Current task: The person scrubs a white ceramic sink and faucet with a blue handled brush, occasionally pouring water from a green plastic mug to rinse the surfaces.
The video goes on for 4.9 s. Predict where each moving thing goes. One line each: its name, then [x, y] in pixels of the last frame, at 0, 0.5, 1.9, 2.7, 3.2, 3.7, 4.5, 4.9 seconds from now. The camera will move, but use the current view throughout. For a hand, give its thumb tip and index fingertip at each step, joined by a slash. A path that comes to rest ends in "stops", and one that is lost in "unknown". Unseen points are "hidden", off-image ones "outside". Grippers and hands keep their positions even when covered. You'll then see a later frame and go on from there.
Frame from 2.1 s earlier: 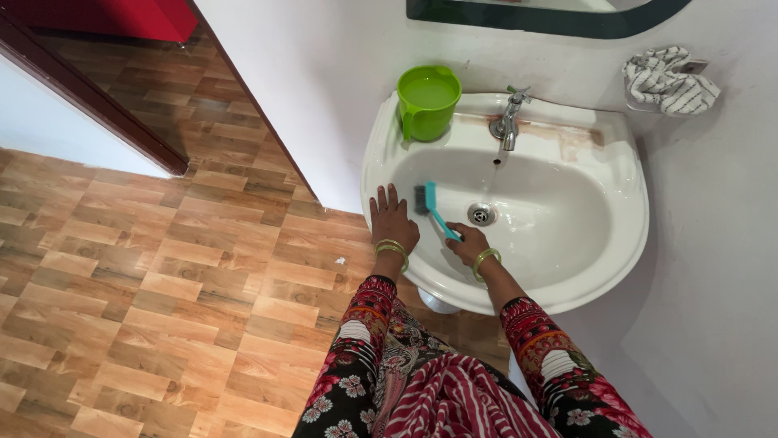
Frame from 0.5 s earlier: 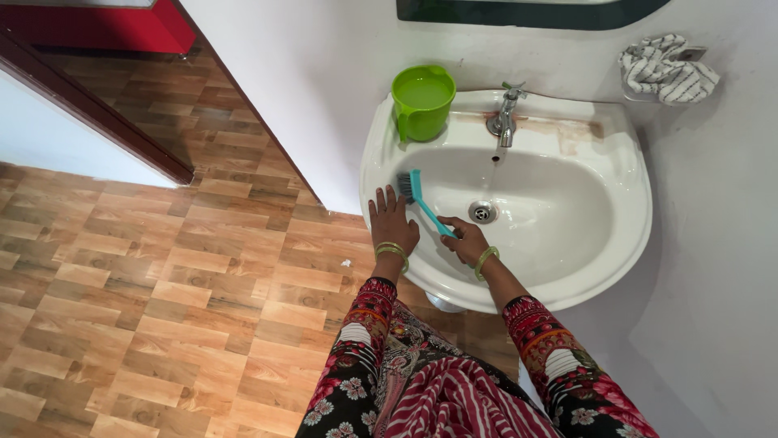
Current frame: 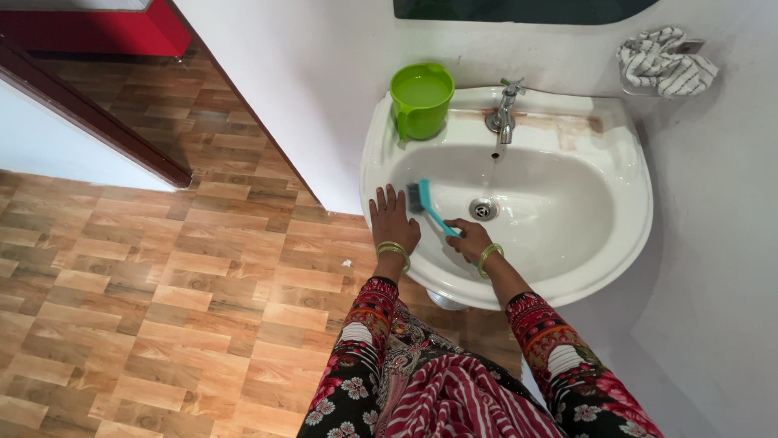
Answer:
blue handled scrub brush: [434, 217] [434, 220] [430, 235] [453, 244] [461, 251] [467, 252] [459, 249] [464, 246]
left hand: [411, 222]/[399, 191] [411, 221]/[399, 191] [414, 206]/[395, 188] [414, 206]/[396, 189] [422, 220]/[393, 204] stops
right hand: [447, 240]/[445, 223] [447, 243]/[443, 227] [456, 255]/[448, 243] [470, 265]/[462, 251] [499, 265]/[484, 254] [497, 266]/[484, 254] [489, 267]/[476, 252] [486, 267]/[475, 250]

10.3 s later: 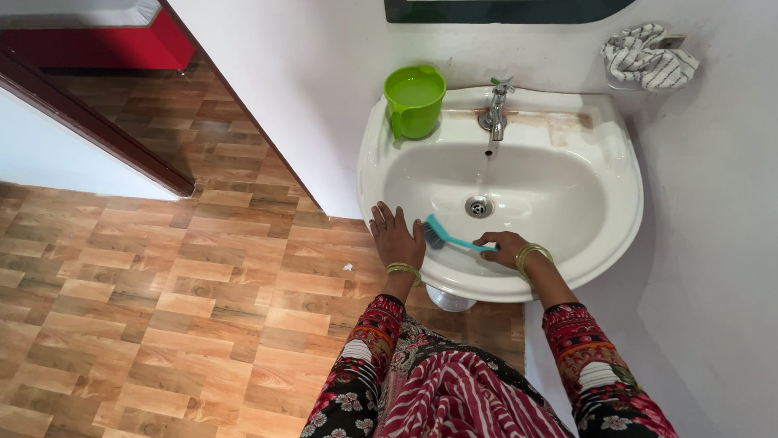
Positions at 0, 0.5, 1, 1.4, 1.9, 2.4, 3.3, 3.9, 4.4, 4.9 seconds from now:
blue handled scrub brush: [459, 242] [457, 245] [473, 237] [462, 243] [471, 239] [466, 241] [471, 238] [470, 238] [462, 242] [477, 234]

